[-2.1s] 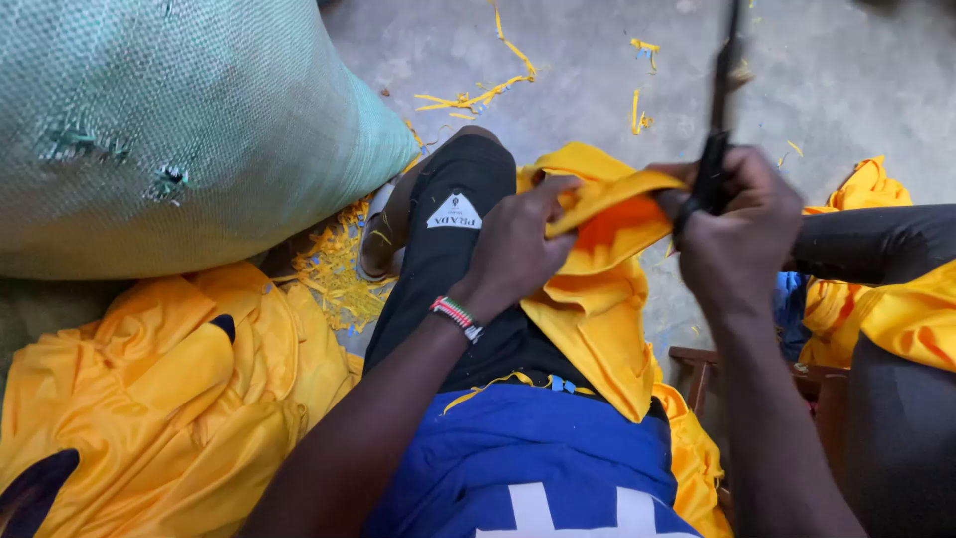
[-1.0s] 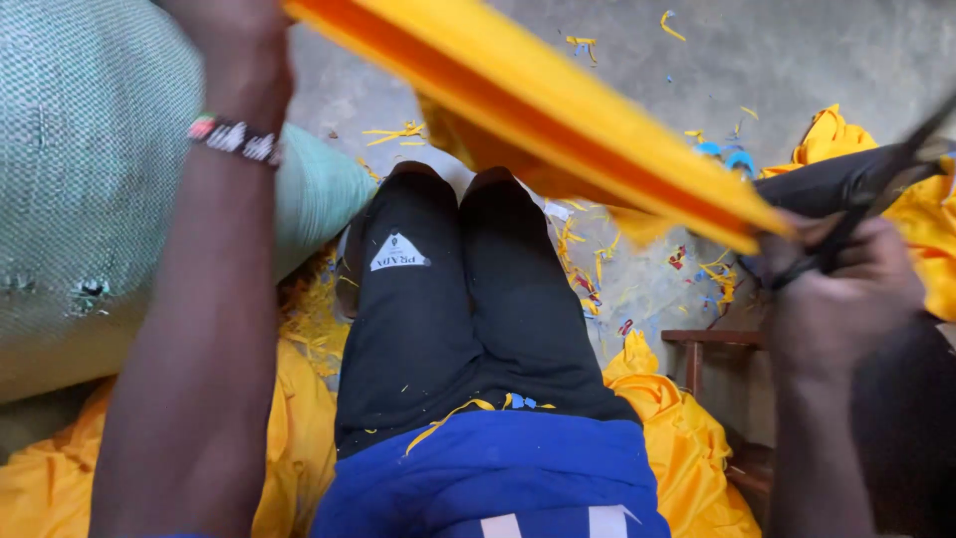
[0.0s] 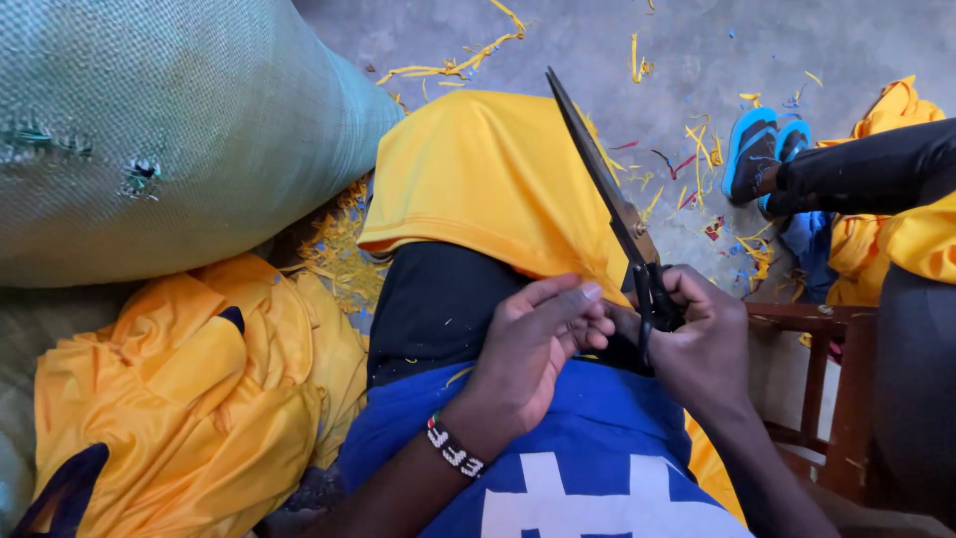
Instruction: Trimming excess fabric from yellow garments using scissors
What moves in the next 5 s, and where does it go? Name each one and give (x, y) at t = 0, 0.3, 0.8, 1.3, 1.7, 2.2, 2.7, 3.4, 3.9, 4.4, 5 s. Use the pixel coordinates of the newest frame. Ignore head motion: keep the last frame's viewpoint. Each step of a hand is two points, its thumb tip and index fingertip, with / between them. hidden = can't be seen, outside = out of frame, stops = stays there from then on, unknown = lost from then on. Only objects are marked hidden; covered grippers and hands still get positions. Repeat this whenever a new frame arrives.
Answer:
large black-handled scissors: (627, 232) (647, 216) (607, 240) (708, 332) (707, 337) (660, 311) (641, 297) (631, 290) (630, 290) (610, 283) (609, 282)
left hand: (593, 292)/(586, 285) (597, 293)/(587, 277) (601, 279)/(575, 251) (581, 282)/(551, 239) (578, 280)/(548, 233) (582, 285)/(554, 239) (572, 283)/(544, 238) (574, 284)/(530, 217) (551, 266)/(537, 235) (544, 263)/(517, 214) (551, 269)/(519, 216)
right hand: (609, 305)/(634, 290) (609, 301)/(642, 286) (594, 310)/(620, 295) (726, 412)/(774, 396) (729, 418)/(779, 393) (676, 398)/(747, 359) (665, 394)/(726, 334) (652, 385)/(721, 331) (650, 373)/(716, 337) (629, 376)/(700, 328) (633, 373)/(699, 330)

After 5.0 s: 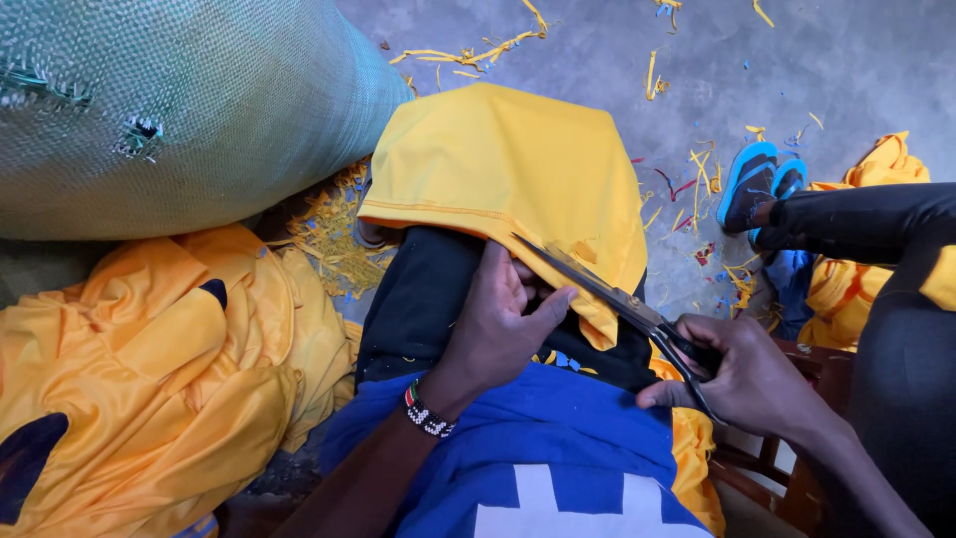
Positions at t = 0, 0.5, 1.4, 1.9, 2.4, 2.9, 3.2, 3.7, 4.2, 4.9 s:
large black-handled scissors: (624, 306) (615, 299) (603, 290) (592, 280) (618, 191) (675, 195) (771, 215) (800, 324) (713, 159) (804, 203)
yellow jersey: (511, 185) (509, 184) (509, 184) (508, 183) (498, 185) (537, 204) (561, 211) (626, 279) (638, 249) (697, 265)
left hand: (576, 289)/(548, 230) (572, 290)/(542, 234) (555, 274)/(531, 228) (564, 278)/(534, 229) (588, 303)/(602, 286) (424, 206)/(394, 124) (378, 197)/(385, 156) (513, 360)/(532, 363) (710, 437)/(742, 436) (610, 280)/(579, 238)
right hand: (639, 401)/(711, 367) (625, 384)/(696, 358) (612, 386)/(677, 357) (608, 377)/(650, 345) (596, 293)/(640, 277) (644, 285)/(662, 285) (712, 311)/(732, 301) (763, 378)/(777, 377) (680, 226)/(686, 226) (753, 260)/(765, 271)

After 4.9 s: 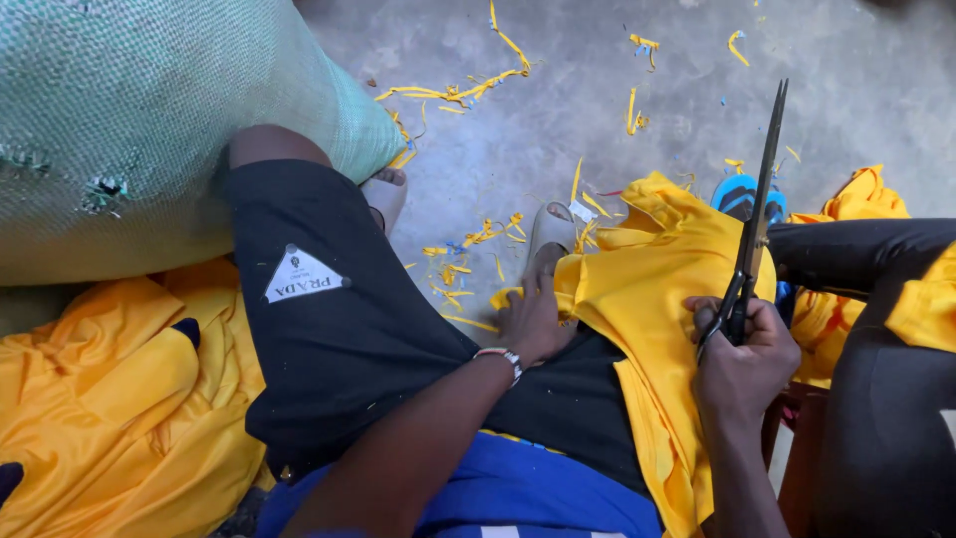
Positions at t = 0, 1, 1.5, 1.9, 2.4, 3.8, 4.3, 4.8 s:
large black-handled scissors: (750, 251) (690, 222) (582, 180) (520, 177) (528, 183) (543, 180) (529, 180) (495, 196)
yellow jersey: (657, 306) (586, 263) (525, 261) (508, 260) (513, 264) (504, 277) (496, 275) (477, 284)
left hand: (578, 318)/(548, 275) (376, 273)/(407, 245) (425, 266)/(426, 260) (320, 254)/(326, 252) (241, 306)/(245, 301) (375, 210)/(399, 247) (350, 267)/(339, 239) (386, 271)/(389, 269)
right hand: (706, 305)/(716, 316) (658, 278)/(666, 278) (561, 244)/(579, 251) (527, 241)/(546, 247) (531, 242)/(550, 248) (548, 244)/(568, 252) (537, 241)/(556, 248) (518, 264)/(536, 257)

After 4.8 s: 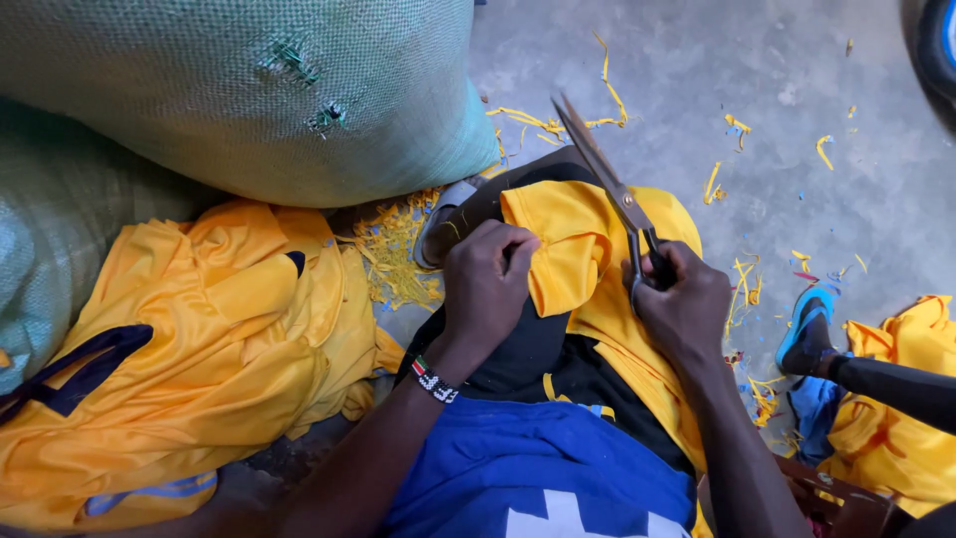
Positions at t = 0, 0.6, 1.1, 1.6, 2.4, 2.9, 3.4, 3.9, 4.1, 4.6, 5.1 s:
large black-handled scissors: (627, 206) (655, 304) (624, 285) (660, 294) (663, 311) (665, 319) (646, 324) (640, 324) (630, 317) (627, 316) (650, 262)
yellow jersey: (612, 269) (633, 278) (630, 271) (632, 285) (631, 283) (631, 281) (629, 283) (633, 287) (637, 282) (632, 282) (624, 287)
left hand: (533, 238)/(534, 238) (533, 241)/(534, 248) (533, 246)/(535, 251) (528, 268)/(535, 244) (521, 244)/(524, 249) (523, 249)/(526, 255) (516, 258)/(517, 263) (518, 261)/(521, 267) (521, 261)/(522, 270) (520, 261)/(523, 271) (412, 216)/(419, 218)
right hand: (630, 271)/(650, 269) (693, 368)/(739, 374) (681, 355)/(698, 335) (718, 365)/(735, 358) (734, 386)/(739, 372) (723, 388)/(760, 389) (707, 406)/(729, 389) (680, 404)/(724, 394) (650, 392)/(708, 383) (670, 393)/(705, 380) (641, 346)/(701, 354)

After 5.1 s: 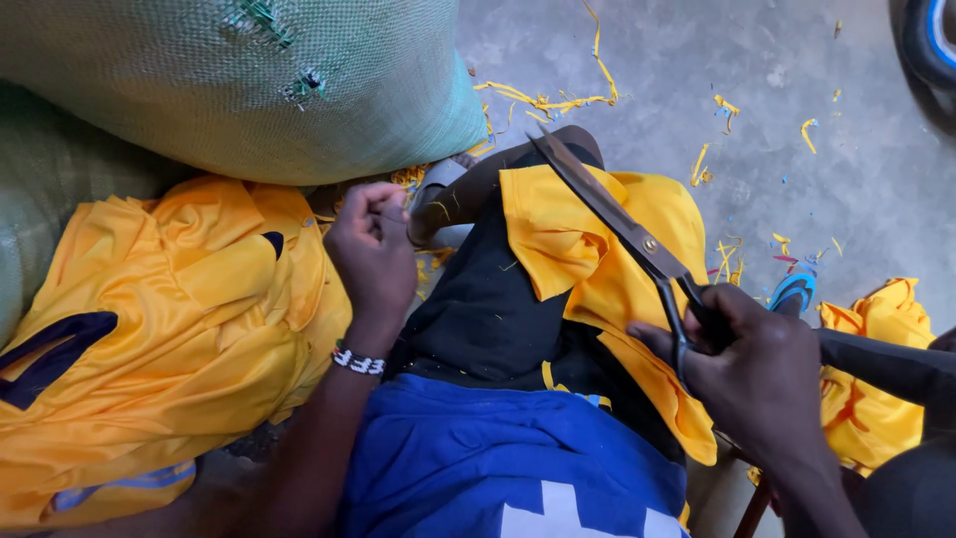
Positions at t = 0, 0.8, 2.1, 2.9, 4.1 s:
large black-handled scissors: (647, 247) (680, 126) (643, 119) (641, 261) (613, 137)
yellow jersey: (620, 272) (609, 259) (628, 245) (651, 234) (661, 231)
left hand: (397, 195)/(405, 198) (537, 179)/(562, 135) (538, 159)/(534, 160) (541, 168)/(541, 175) (550, 211)/(544, 195)
right hand: (635, 333)/(696, 341) (609, 209)/(639, 213) (597, 196)/(624, 202) (676, 325)/(716, 317) (566, 200)/(594, 214)

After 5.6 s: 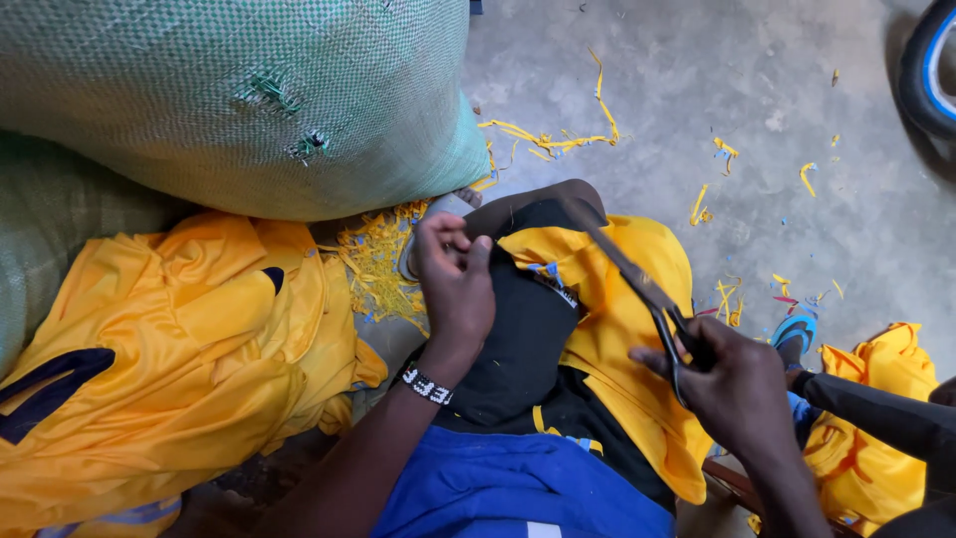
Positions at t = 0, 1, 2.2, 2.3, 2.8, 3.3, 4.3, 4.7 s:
large black-handled scissors: (645, 287) (646, 298) (698, 305) (703, 304) (706, 310) (669, 291) (678, 298) (673, 298)
yellow jersey: (620, 306) (620, 306) (636, 306) (640, 304) (650, 299) (597, 295) (590, 295) (585, 296)
left hand: (480, 237)/(468, 226) (590, 297)/(575, 245) (633, 259)/(609, 264) (635, 256)/(610, 266) (637, 203)/(609, 214) (509, 287)/(495, 245) (398, 293)/(396, 277) (480, 312)/(474, 308)
right hand: (643, 355)/(683, 361) (610, 366)/(625, 366) (656, 352)/(686, 387) (661, 354)/(689, 390) (665, 358)/(689, 391) (637, 341)/(659, 363) (644, 347)/(665, 369) (641, 348)/(662, 371)

